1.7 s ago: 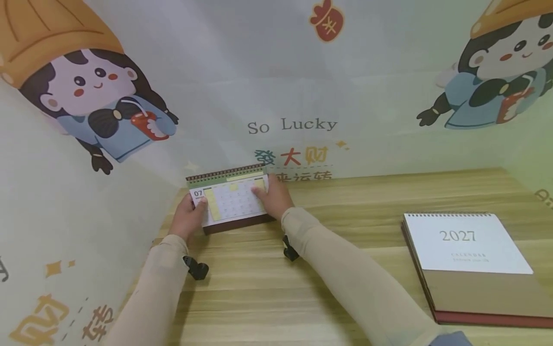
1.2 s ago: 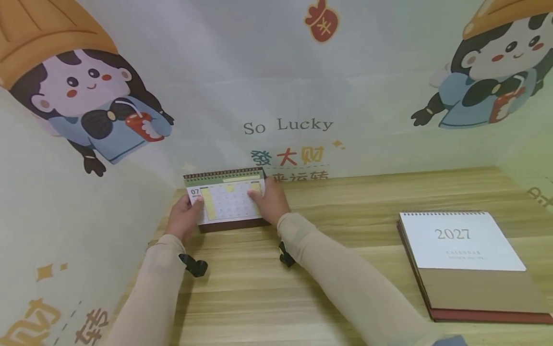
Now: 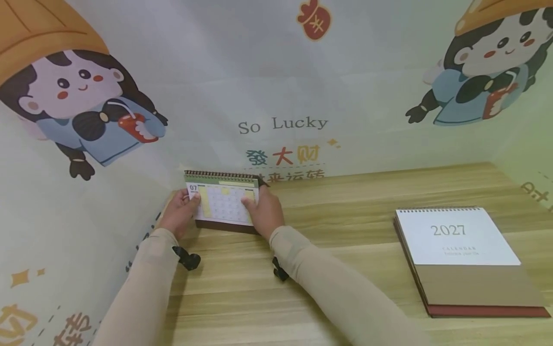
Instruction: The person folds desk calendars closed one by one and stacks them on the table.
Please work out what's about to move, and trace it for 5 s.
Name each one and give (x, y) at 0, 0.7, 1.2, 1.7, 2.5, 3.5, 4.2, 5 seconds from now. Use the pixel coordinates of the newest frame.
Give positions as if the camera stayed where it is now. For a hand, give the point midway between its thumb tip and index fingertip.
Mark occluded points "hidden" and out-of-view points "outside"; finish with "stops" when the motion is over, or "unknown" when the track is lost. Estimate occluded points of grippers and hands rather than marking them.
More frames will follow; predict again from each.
right hand: (245, 195) (244, 200) (244, 203) (244, 206) (244, 207) (244, 193) (237, 182) (236, 182)

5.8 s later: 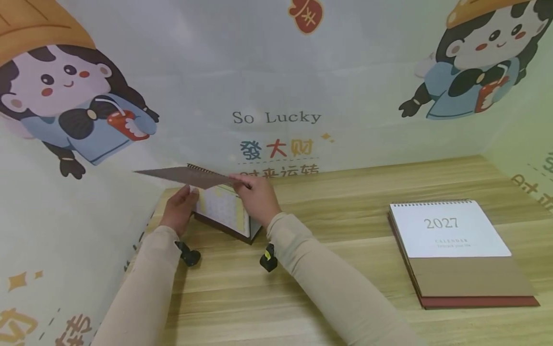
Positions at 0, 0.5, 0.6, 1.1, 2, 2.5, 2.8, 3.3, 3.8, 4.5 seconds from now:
left hand: (194, 183) (169, 153) (160, 148) (158, 162) (200, 163) (200, 163) (200, 164) (194, 164) (201, 183) (197, 178)
right hand: (228, 178) (228, 178) (228, 178) (231, 180) (232, 182) (226, 181) (231, 184) (234, 187) (236, 193) (233, 187)

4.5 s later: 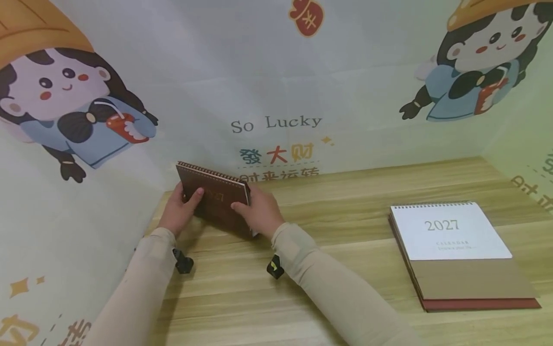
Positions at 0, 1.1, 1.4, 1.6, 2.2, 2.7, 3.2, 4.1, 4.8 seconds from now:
maroon 2027 desk calendar: (217, 200) (240, 192) (258, 199) (273, 205) (303, 229) (317, 247) (318, 253) stops
left hand: (196, 180) (207, 182) (223, 190) (235, 193) (261, 214) (272, 227) (272, 230) (292, 228) unknown
right hand: (233, 190) (264, 168) (278, 172) (291, 173) (320, 195) (332, 217) (332, 218) (311, 221) unknown

